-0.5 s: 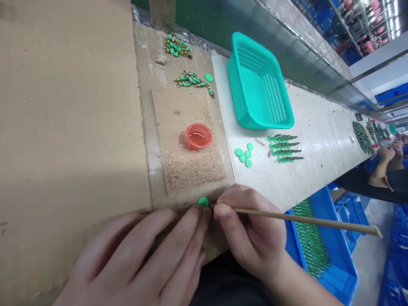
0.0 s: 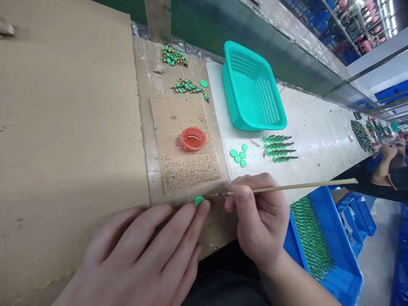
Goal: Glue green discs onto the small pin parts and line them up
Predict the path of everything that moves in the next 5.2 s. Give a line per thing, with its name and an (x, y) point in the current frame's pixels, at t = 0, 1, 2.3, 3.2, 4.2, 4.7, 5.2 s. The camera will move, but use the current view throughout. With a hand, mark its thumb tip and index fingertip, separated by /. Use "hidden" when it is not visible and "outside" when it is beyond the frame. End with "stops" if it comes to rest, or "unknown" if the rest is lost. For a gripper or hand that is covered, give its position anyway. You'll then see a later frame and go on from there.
wooden glue applicator stick with metal tip: (284, 188) (335, 271) (304, 288) outside (291, 203) (270, 197) (259, 205)
small green and gold pin part: hidden hidden hidden hidden (200, 212) (204, 209) (211, 213)
left hand: (187, 252)/(206, 222) (87, 305)/(112, 265) unknown
right hand: (236, 189)/(236, 201) (304, 268)/(275, 256) (268, 268)/(250, 264) unknown

